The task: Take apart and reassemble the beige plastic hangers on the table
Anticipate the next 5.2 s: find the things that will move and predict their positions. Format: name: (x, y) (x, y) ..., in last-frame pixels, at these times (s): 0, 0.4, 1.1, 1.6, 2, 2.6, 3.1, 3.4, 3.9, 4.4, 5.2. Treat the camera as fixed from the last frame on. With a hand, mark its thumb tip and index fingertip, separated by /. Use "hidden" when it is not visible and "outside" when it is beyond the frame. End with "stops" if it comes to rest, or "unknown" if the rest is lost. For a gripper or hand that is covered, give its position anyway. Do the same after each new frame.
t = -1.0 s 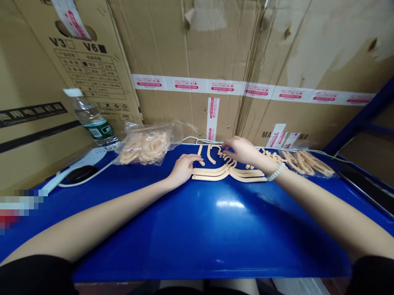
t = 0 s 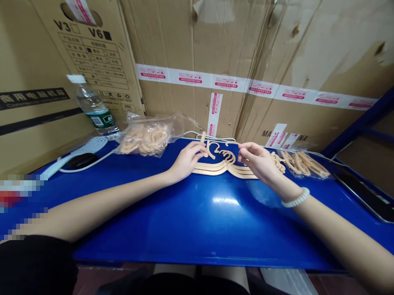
beige plastic hanger arm: (202, 143) (223, 168) (213, 166) (214, 167) (214, 169) (216, 163) (213, 161) stops
beige plastic hanger hook: (233, 143) (231, 164) (237, 163) (235, 163) (237, 165) (236, 168) (224, 163) (224, 162) (224, 162) (224, 162) (221, 168)
beige plastic hanger arm: (244, 154) (244, 154) (244, 154) (244, 154) (244, 154) (244, 154) (244, 154) (244, 154) (246, 151) (231, 143) (232, 159)
left hand: (203, 154)/(208, 157) (221, 180)/(222, 181) (218, 180)/(214, 179) (219, 181)/(216, 182) (220, 184)/(217, 185) (220, 181)/(215, 173) (224, 185)/(215, 174) (223, 185)/(214, 173) (224, 185)/(215, 174) (224, 184)/(215, 174) (224, 188)/(217, 177)
right hand: (239, 150)/(239, 149) (234, 169)/(235, 168) (230, 174)/(227, 176) (229, 175)/(229, 179) (227, 177)/(230, 179) (225, 181)/(229, 183) (239, 163)/(235, 161) (248, 161)/(244, 162) (251, 149)/(248, 149) (247, 158)/(243, 158) (229, 178)/(229, 178)

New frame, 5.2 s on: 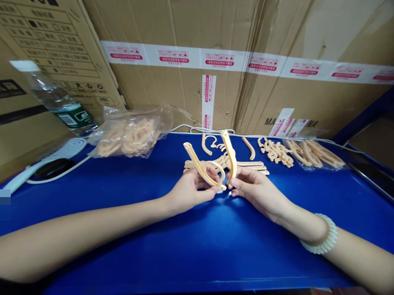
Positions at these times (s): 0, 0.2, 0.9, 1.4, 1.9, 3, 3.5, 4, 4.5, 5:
beige plastic hanger arm: (199, 168) (200, 169) (203, 168) (201, 163) (188, 160) (202, 179) (204, 177) (204, 173) stops
beige plastic hanger hook: (218, 168) (218, 169) (219, 171) (214, 176) (217, 146) (237, 163) (234, 160) (233, 155) stops
beige plastic hanger arm: (231, 156) (241, 163) (242, 164) (245, 165) (252, 164) (249, 184) (246, 180) (246, 175) (246, 176) (251, 177)
left hand: (222, 191)/(214, 178) (222, 193)/(216, 182) (222, 193)/(216, 182) (221, 185)/(213, 176) (212, 172)/(204, 169) (214, 195)/(218, 196) (215, 198)/(219, 195) (215, 197)/(218, 193) (215, 198)/(218, 192) (219, 200)/(212, 205)
right hand: (229, 181)/(229, 178) (227, 185)/(227, 179) (226, 190)/(227, 182) (223, 188)/(225, 182) (239, 173)/(244, 170) (259, 180)/(262, 178) (258, 177)/(260, 178) (260, 172)/(263, 172) (253, 174)/(255, 178) (225, 214)/(236, 217)

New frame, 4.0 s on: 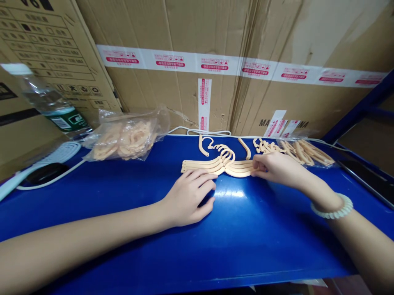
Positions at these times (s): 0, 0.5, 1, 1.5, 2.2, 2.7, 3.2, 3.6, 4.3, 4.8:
left hand: (213, 197)/(216, 192) (213, 197)/(216, 192) (216, 199)/(210, 205) (218, 200)/(214, 203) (217, 199)/(215, 203) (219, 205)/(214, 208) (217, 201)/(219, 205) (203, 164)/(212, 164) (190, 151)/(203, 150) (189, 149)/(203, 148)
right hand: (255, 171)/(258, 171) (249, 174)/(251, 178) (223, 212)/(233, 215) (223, 212)/(233, 215) (226, 208)/(228, 210) (222, 209)/(229, 210) (222, 208)/(228, 208) (223, 207)/(223, 207) (213, 145)/(209, 145) (215, 140)/(213, 139)

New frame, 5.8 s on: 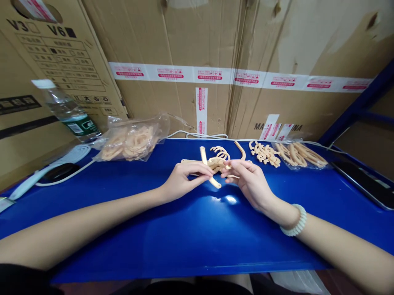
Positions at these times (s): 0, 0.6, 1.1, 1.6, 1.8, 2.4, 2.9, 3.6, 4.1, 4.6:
beige plastic hanger arm: (206, 168) (198, 159) (190, 165) (188, 173) (189, 176) (191, 168) (190, 165) (182, 163) (181, 160) (186, 161)
beige plastic hanger hook: (223, 166) (218, 155) (229, 156) (221, 160) (222, 161) (227, 167) (219, 162) (211, 157) (207, 156) (200, 161)
beige plastic hanger arm: (241, 151) (241, 151) (241, 151) (241, 151) (241, 151) (241, 151) (241, 151) (240, 150) (225, 150) (232, 154)
left hand: (210, 176)/(212, 177) (205, 174)/(201, 156) (207, 178)/(196, 179) (206, 182)/(197, 189) (207, 185)/(200, 192) (208, 183)/(203, 163) (213, 188)/(209, 178) (211, 180)/(208, 173) (211, 180)/(205, 176) (211, 182)/(205, 177)
right hand: (231, 162)/(226, 163) (223, 173)/(227, 169) (222, 174)/(221, 175) (218, 178)/(218, 181) (218, 179)/(220, 182) (217, 182)/(221, 185) (229, 162)/(228, 158) (243, 154)/(240, 158) (238, 153)/(235, 151) (224, 172)/(224, 167)

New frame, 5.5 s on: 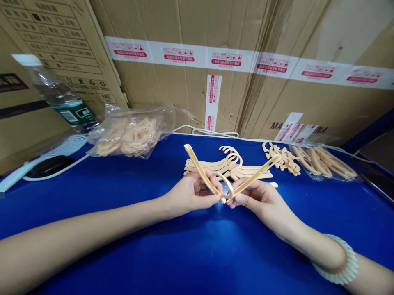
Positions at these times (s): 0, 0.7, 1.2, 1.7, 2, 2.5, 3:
beige plastic hanger arm: (206, 179) (206, 179) (206, 179) (206, 179) (206, 179) (212, 175) (207, 159)
beige plastic hanger hook: (236, 157) (236, 157) (236, 157) (236, 157) (236, 157) (237, 156) (229, 144)
beige plastic hanger arm: (266, 185) (266, 185) (266, 185) (266, 185) (266, 185) (252, 181) (244, 163)
beige plastic hanger arm: (202, 174) (201, 175) (199, 170) (201, 165) (210, 190) (211, 180) (206, 164)
beige plastic hanger hook: (225, 181) (215, 176) (227, 161) (234, 147) (234, 169) (234, 160) (226, 147)
beige plastic hanger arm: (252, 177) (253, 183) (263, 184) (253, 179) (254, 197) (250, 187) (243, 168)
stack of beige plastic hangers: (230, 166) (230, 166) (230, 166) (230, 166) (230, 166) (231, 164) (227, 152)
left hand: (223, 203)/(212, 188) (224, 201)/(214, 189) (222, 187)/(213, 171) (197, 164)/(192, 159) (196, 185)/(190, 184) (199, 174)/(194, 177) (191, 162)/(192, 164)
right hand: (233, 196)/(230, 192) (231, 200)/(229, 193) (236, 194)/(241, 191) (264, 179)/(266, 180) (271, 196)/(270, 196) (266, 187)/(267, 190) (256, 167)/(254, 169)

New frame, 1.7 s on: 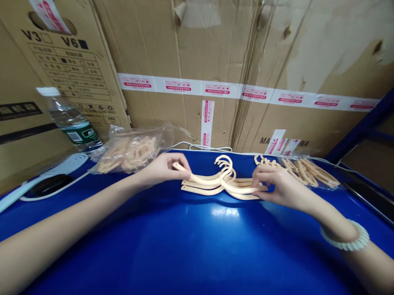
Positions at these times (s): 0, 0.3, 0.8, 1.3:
beige plastic hanger arm: (201, 192) (201, 192) (206, 188) (202, 173)
beige plastic hanger hook: (230, 173) (230, 173) (229, 169) (222, 158)
beige plastic hanger arm: (243, 197) (243, 197) (243, 192) (236, 175)
beige plastic hanger arm: (197, 179) (205, 203) (206, 193) (202, 177)
beige plastic hanger hook: (226, 161) (227, 181) (227, 173) (220, 161)
beige plastic hanger arm: (244, 190) (247, 208) (243, 198) (236, 180)
stack of beige plastic hangers: (223, 179) (223, 179) (225, 177) (221, 166)
left hand: (193, 178)/(189, 173) (192, 199)/(187, 198) (195, 187)/(190, 191) (187, 177)/(189, 178)
right hand: (255, 190)/(256, 191) (263, 206)/(262, 207) (258, 198)/(259, 201) (248, 179)/(246, 181)

